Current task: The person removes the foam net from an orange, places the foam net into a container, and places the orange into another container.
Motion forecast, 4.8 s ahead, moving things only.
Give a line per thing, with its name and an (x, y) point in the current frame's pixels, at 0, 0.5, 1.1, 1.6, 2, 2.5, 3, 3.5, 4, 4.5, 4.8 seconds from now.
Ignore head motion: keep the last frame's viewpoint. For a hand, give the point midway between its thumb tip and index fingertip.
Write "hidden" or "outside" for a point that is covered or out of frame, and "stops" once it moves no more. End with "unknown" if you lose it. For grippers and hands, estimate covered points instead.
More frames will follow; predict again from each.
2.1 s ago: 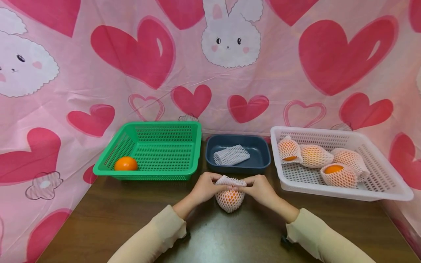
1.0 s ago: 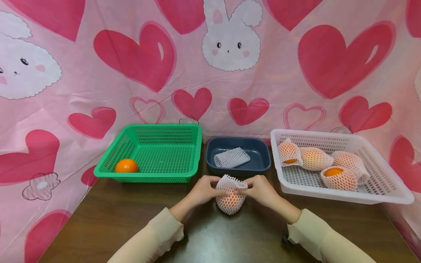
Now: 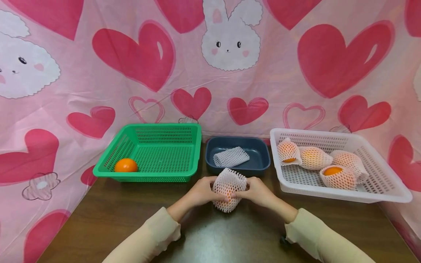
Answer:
white foam net: (228, 188) (227, 188) (229, 184) (230, 178) (234, 161) (237, 148) (238, 147) (239, 150) (238, 155) stops
right hand: (235, 195) (233, 195) (231, 186) (232, 178) (237, 163) (241, 149) (242, 147) (254, 144) (241, 154) (239, 159) (240, 155)

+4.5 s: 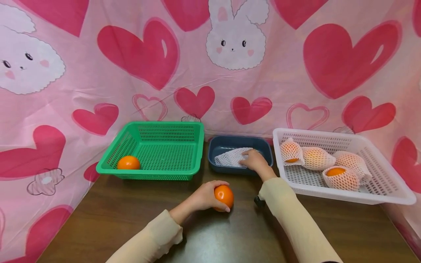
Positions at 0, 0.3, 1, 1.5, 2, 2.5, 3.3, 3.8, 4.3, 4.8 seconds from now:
orange: (223, 197) (223, 198) (212, 180) (196, 168) (180, 157) (167, 154) (156, 160) (153, 162) (151, 163) (150, 163)
left hand: (229, 198) (229, 197) (219, 178) (202, 165) (183, 151) (168, 148) (159, 156) stops
right hand: (241, 159) (242, 154) (233, 149) (216, 153) (201, 161) (198, 162) stops

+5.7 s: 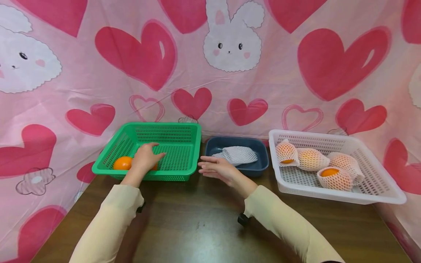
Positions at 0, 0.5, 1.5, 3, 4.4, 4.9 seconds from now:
left hand: (160, 149) (175, 144) (218, 151) (274, 168) (281, 169) (281, 169)
right hand: (201, 163) (215, 162) (276, 159) (339, 169) unknown

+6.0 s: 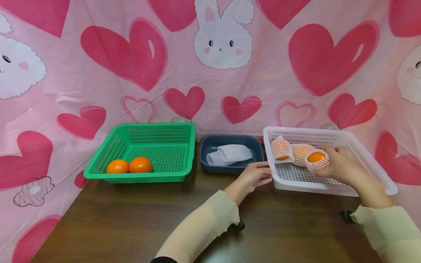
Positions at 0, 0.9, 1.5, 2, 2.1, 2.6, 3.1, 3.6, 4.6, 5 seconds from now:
orange: (318, 161) (291, 154) (264, 168) (250, 183) (249, 184) (238, 193) (234, 193) (234, 194) (234, 195) (233, 198)
white foam net: (318, 164) (290, 157) (263, 171) (249, 186) (247, 187) (236, 195) (233, 196) stops
left hand: (274, 168) (262, 169) (247, 173) (238, 181) (236, 181) (228, 180) (230, 186) (233, 187) (231, 185) (233, 188)
right hand: (320, 162) (286, 154) (260, 167) (246, 182) (244, 183) (235, 191) (232, 192) (235, 188) stops

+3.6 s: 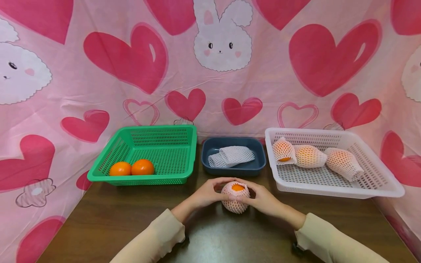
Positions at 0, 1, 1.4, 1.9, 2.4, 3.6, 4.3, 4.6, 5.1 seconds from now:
orange: (236, 196) (235, 197) (234, 200) (233, 202) (234, 203) (234, 203) (232, 204) (232, 203) (227, 204)
right hand: (237, 190) (239, 189) (239, 188) (236, 194) (236, 190) (237, 195) (240, 199) (241, 195) (236, 204)

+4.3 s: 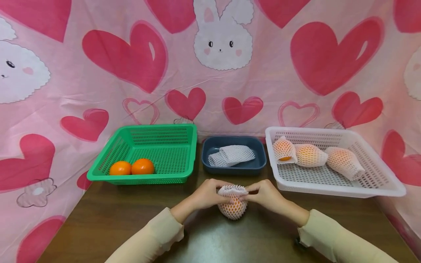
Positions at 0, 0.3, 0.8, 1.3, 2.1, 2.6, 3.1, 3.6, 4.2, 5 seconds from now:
orange: (232, 204) (232, 203) (228, 204) (227, 202) (220, 203) stops
white foam net: (232, 201) (232, 200) (229, 200) (228, 198) (231, 188) (236, 169) (227, 147) (223, 149) (222, 151) (218, 154)
left hand: (235, 196) (232, 194) (230, 193) (227, 201) (229, 198) (227, 204) stops
right hand: (240, 198) (242, 194) (236, 203) (236, 200) (235, 186) (239, 169) (231, 148) (226, 148) (230, 145) (219, 161)

